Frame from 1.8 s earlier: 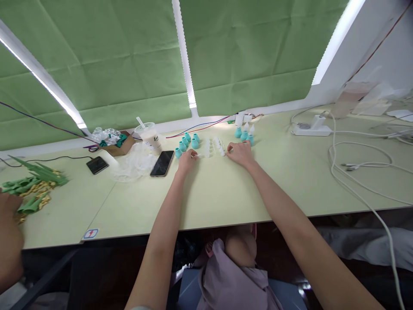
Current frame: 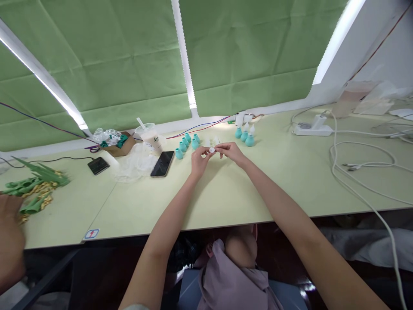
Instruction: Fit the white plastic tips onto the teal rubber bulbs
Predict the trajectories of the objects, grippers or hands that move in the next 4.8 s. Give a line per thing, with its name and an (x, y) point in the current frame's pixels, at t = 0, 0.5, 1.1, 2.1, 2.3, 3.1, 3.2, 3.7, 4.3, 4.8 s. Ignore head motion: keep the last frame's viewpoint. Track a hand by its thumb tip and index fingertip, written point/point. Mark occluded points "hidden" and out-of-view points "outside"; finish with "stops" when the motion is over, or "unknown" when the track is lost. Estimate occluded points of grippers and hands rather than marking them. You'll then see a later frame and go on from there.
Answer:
white plastic cap: (212, 150) (213, 151) (213, 153) (212, 151) (213, 152) (215, 155) (216, 155) (216, 156) (215, 151) (238, 142)
left hand: (213, 151)/(213, 150) (214, 152)/(213, 150) (214, 154)/(213, 152) (213, 153)/(212, 151) (214, 153)/(213, 152) (214, 154)/(215, 154) (214, 154)/(215, 154) (213, 155)/(215, 156) (213, 152)/(214, 150) (206, 154)/(201, 143)
right hand: (215, 149)/(214, 149) (216, 151)/(218, 149) (215, 150)/(214, 150) (214, 151)/(214, 150) (214, 151)/(215, 150) (216, 154)/(215, 152) (217, 155)/(215, 153) (217, 157)/(216, 154) (216, 151)/(211, 147) (231, 142)/(234, 142)

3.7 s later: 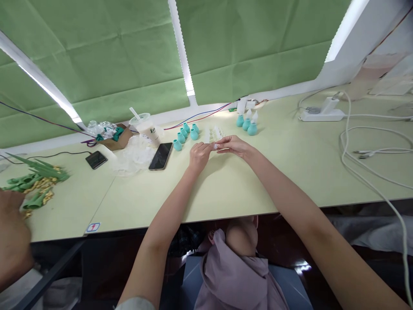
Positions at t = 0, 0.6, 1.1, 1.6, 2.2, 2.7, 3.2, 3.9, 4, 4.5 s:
white plastic cap: (215, 146) (214, 141) (240, 131) (242, 138) stops
left hand: (212, 146)/(214, 147) (212, 143)/(213, 141) (205, 145)/(199, 134) (198, 150)/(199, 148) (201, 142)/(199, 141) (198, 146)/(197, 145) (207, 141)/(204, 137) (208, 138)/(210, 140) stops
right hand: (216, 147)/(216, 144) (215, 141)/(210, 137) (231, 131)/(234, 131) (240, 142)/(240, 131) (217, 145)/(215, 145) (217, 144)/(217, 146) (214, 138)/(214, 138) (212, 138)/(210, 138) stops

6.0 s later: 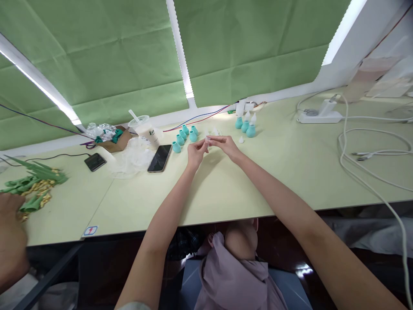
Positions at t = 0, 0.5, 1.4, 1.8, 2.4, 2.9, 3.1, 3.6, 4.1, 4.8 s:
white plastic cap: (241, 139) (241, 139) (241, 139) (241, 139) (242, 131) (223, 135) (219, 139) (218, 139) (220, 144) (220, 147)
white plastic tip: (208, 140) (209, 140) (209, 141) (209, 140) (207, 145) (210, 145) (211, 144) (215, 143) (216, 145) (216, 148)
left hand: (209, 140)/(211, 140) (209, 140)/(212, 138) (209, 141)/(210, 137) (210, 141)/(211, 137) (210, 143)/(208, 139) (213, 147)/(212, 142) (213, 145)/(213, 142) (215, 145)/(216, 141) (217, 148)/(217, 145) (216, 148)/(217, 146)
right hand: (210, 142)/(207, 137) (211, 141)/(208, 136) (210, 143)/(208, 136) (210, 142)/(208, 137) (234, 130)/(236, 126) (223, 138)/(223, 135) (217, 141)/(217, 138) (218, 139)/(219, 137) (218, 146)/(220, 143) (217, 148)/(219, 145)

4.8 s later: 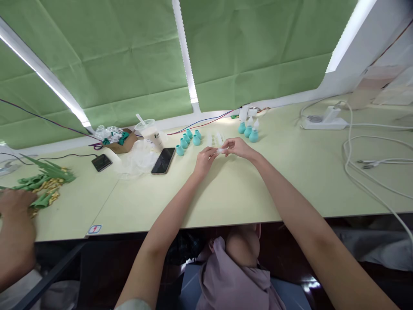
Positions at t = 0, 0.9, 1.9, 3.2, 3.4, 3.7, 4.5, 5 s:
white plastic cap: (223, 151) (220, 141) (221, 141) (219, 152) (220, 154) (220, 153) (213, 144) (222, 138)
white plastic tip: (219, 152) (215, 141) (225, 140) (224, 150) (224, 152) (224, 151) (216, 139) (224, 134)
teal rubber bulb: (197, 140) (196, 139) (207, 146) (212, 155) (214, 157) (214, 156) (209, 150) (218, 142)
left hand: (219, 152)/(220, 149) (197, 135)/(191, 131) (213, 148)/(210, 142) (220, 157)/(218, 150) (221, 159)/(220, 152) (222, 158)/(220, 149) (202, 144)/(210, 143) (194, 141)/(201, 137)
right hand: (220, 152)/(221, 148) (219, 140)/(216, 140) (220, 144)/(218, 140) (219, 153)/(216, 152) (219, 155)/(217, 154) (219, 155)/(216, 154) (206, 154)/(204, 143) (212, 146)/(213, 141)

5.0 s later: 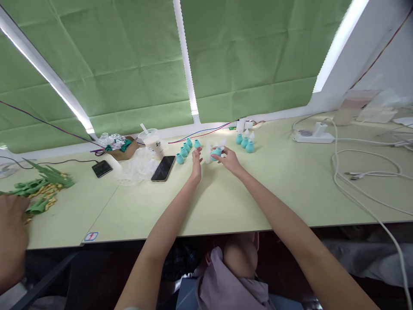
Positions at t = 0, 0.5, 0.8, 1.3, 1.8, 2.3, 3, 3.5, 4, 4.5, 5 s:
white plastic cap: (221, 148) (229, 149) (235, 145) (251, 141) (265, 137) (261, 143) stops
white plastic tip: (223, 145) (231, 146) (237, 140) (252, 136) (267, 132) (262, 139) stops
teal rubber bulb: (217, 152) (226, 155) (232, 150) (237, 152) (263, 143) (259, 150) (257, 154) stops
left hand: (195, 151)/(201, 147) (200, 152)/(203, 152) (202, 153)/(205, 153) (204, 154)/(206, 155) (204, 154)/(206, 154) (205, 155)/(206, 154) (208, 162)/(209, 154) (209, 160)/(209, 154) (216, 159)/(215, 155) (220, 164)/(220, 159) (218, 163)/(219, 158)
right hand: (212, 156)/(213, 151) (221, 151)/(226, 154) (225, 151)/(228, 150) (232, 148)/(236, 152) (255, 144)/(261, 143) (251, 153)/(259, 150) (225, 155)/(220, 147) (220, 157)/(219, 156) (216, 157)/(215, 158) (226, 152)/(225, 149) (224, 149)/(224, 149)

